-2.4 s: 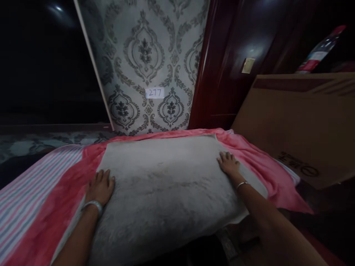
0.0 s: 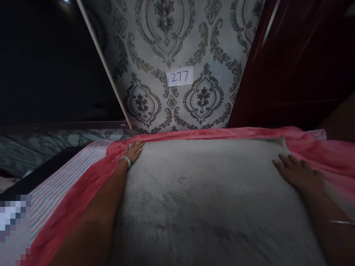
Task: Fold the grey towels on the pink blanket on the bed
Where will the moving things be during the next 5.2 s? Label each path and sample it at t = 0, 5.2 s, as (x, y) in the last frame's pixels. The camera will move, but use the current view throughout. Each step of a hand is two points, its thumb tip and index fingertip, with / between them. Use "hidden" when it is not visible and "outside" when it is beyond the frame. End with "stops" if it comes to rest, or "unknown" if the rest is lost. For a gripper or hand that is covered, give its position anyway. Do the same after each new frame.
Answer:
grey towel with pale stripes: (208, 199) (199, 239)
left hand: (140, 149)/(145, 143) (90, 220)/(97, 207)
right hand: (274, 161)/(276, 151) outside

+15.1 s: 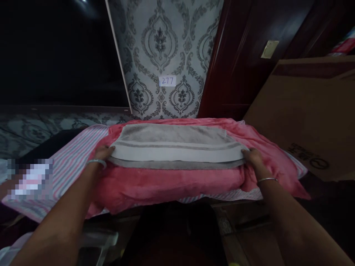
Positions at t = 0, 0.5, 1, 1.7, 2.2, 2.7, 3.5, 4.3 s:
grey towel with pale stripes: (176, 145) (178, 153) (182, 154) (184, 155) stops
left hand: (114, 146)/(112, 151) (110, 162)/(106, 167) (107, 167)/(107, 172) (107, 171)/(104, 176) (106, 172)/(102, 177) (112, 169)/(109, 170) (106, 167)/(104, 173) unknown
right hand: (242, 151)/(244, 152) (252, 162)/(253, 164) (211, 166)/(208, 163) (173, 174)/(168, 170) (173, 175)/(168, 175) stops

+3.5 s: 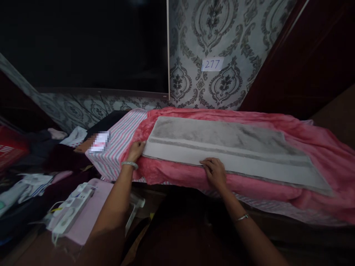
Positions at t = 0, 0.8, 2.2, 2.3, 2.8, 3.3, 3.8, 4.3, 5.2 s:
grey towel with pale stripes: (225, 147) (224, 146) (207, 142) (207, 142) (205, 141) (196, 136) (195, 137) (196, 137) (197, 141)
right hand: (205, 164)/(199, 162) (204, 164)/(199, 162) (258, 171)/(247, 164) (259, 171)/(249, 165) (259, 171)/(251, 168) (295, 176)/(286, 170) (328, 177)/(319, 175) (324, 181)/(319, 181) (323, 177)/(319, 177)

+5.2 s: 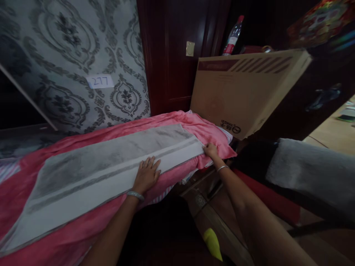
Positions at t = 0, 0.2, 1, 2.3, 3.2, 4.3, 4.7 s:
grey towel with pale stripes: (121, 168) (128, 165) (149, 160) (146, 161) (129, 161) (127, 164) (126, 161)
left hand: (158, 171)/(160, 161) (159, 172)/(161, 162) (99, 195)/(89, 187) (69, 210)/(61, 201) (123, 177)/(123, 167) (164, 158)/(166, 150) (169, 157)/(174, 150)
right hand: (204, 147)/(204, 148) (196, 144)/(195, 140) (173, 161)/(173, 153) (173, 161)/(173, 153) (144, 165)/(142, 157) (181, 146)/(182, 140) (186, 134)/(185, 132)

